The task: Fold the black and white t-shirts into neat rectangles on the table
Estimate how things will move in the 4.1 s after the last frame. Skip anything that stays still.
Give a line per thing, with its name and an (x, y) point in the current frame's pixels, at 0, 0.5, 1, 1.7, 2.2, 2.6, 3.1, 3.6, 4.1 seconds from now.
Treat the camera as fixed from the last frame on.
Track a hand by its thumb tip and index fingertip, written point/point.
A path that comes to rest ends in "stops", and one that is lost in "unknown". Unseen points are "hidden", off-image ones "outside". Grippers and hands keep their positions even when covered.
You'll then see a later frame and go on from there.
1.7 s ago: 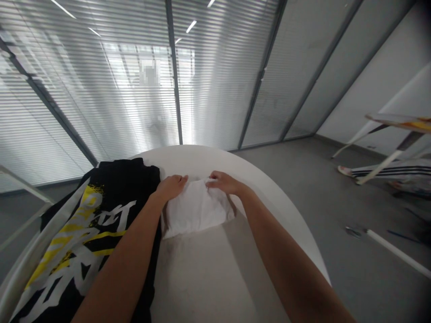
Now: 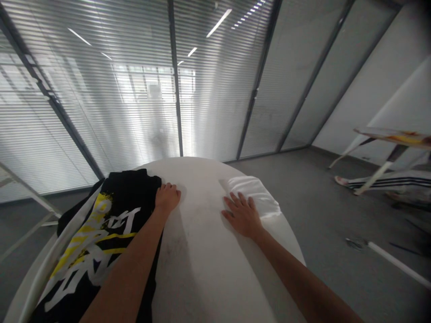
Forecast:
black t-shirt with LIFE lettering and yellow print: (110, 242) (110, 242) (106, 281) (106, 279) (106, 276) (107, 271) (109, 264) (104, 266) (145, 320)
left hand: (177, 191)/(175, 190) (149, 219)/(149, 203) (138, 230)/(139, 211) (119, 219)/(119, 218) (120, 224)/(118, 214) (116, 219)/(116, 213) (111, 221)/(119, 211) (109, 214)/(113, 210) (102, 192)/(112, 193)
right hand: (225, 212)/(225, 198) (225, 212)/(225, 199) (227, 212)/(226, 201) (229, 210)/(227, 202) (230, 210)/(229, 203) (234, 209)/(230, 202) (154, 224)/(152, 216) (157, 192)/(156, 196) (248, 169)/(248, 171)

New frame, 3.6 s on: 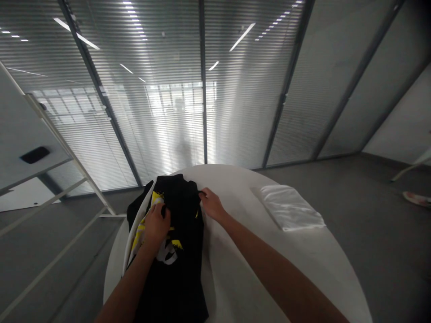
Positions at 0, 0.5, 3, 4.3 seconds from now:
black t-shirt with LIFE lettering and yellow print: (171, 244) (241, 274) (219, 235) (222, 248)
left hand: (166, 208)/(167, 205) (177, 189)/(180, 190) (166, 186)/(165, 185) (205, 247)/(205, 234)
right hand: (200, 193)/(199, 197) (289, 177)/(289, 178) (266, 180)/(265, 179) unknown

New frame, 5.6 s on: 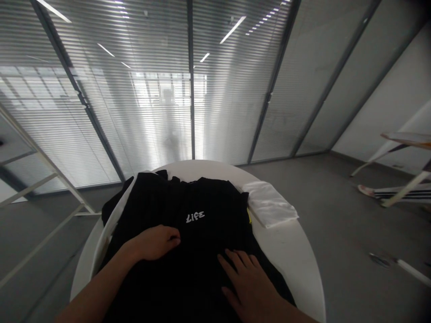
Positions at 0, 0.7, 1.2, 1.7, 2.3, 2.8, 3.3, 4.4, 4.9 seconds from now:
black t-shirt with LIFE lettering and yellow print: (194, 256) (190, 249) (188, 242) (188, 243) (189, 244) (189, 243) (189, 245) hidden (188, 246)
left hand: (178, 238)/(178, 243) (151, 198)/(150, 196) (132, 189)/(130, 189) (144, 190)/(134, 189) (141, 194)/(128, 190) (141, 187)/(131, 192) (127, 191)/(114, 187) unknown
right hand: (226, 286)/(216, 256) (185, 205)/(186, 195) (188, 201)/(189, 192) stops

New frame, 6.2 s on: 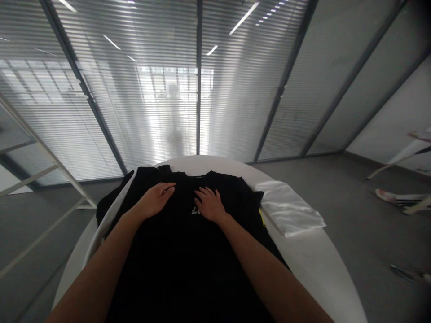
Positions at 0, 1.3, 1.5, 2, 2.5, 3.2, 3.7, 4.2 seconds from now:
black t-shirt with LIFE lettering and yellow print: (194, 251) (195, 250) (197, 251) (201, 245) stops
left hand: (175, 190)/(178, 183) (153, 193)/(156, 187) (162, 179)/(161, 175) (165, 173)/(165, 168) (177, 183)/(176, 175) (185, 191)/(184, 181) unknown
right hand: (196, 199)/(195, 191) (187, 204)/(186, 200) (189, 201)/(187, 201) (192, 198)/(187, 198) (189, 204)/(187, 197) (237, 189)/(243, 184) (249, 172)/(247, 176) (252, 175)/(254, 180)

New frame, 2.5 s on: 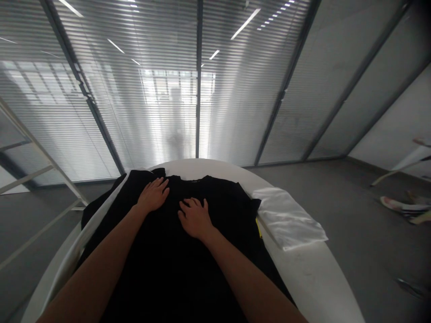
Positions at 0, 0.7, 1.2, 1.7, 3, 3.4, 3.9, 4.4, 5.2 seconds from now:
left hand: (169, 188)/(169, 179) (177, 197)/(177, 186) unknown
right hand: (180, 211)/(178, 203) (233, 196)/(240, 190) (245, 177)/(243, 181) (248, 181)/(250, 186) (257, 188)/(248, 179) (264, 191)/(258, 193) (231, 190)/(225, 178) (216, 201)/(209, 197) (246, 218)/(245, 215)

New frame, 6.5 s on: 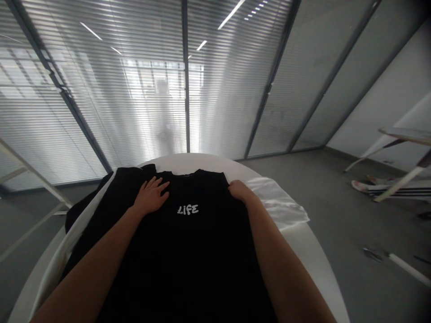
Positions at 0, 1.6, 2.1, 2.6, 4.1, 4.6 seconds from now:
black t-shirt with LIFE lettering and yellow print: (188, 249) (187, 247) (186, 247) (186, 247) (163, 248) (153, 247)
right hand: (230, 190)/(228, 193) (223, 181)/(224, 181) (221, 183)/(225, 186) (218, 175)/(215, 170) (164, 164)/(166, 167) (143, 191)/(145, 193)

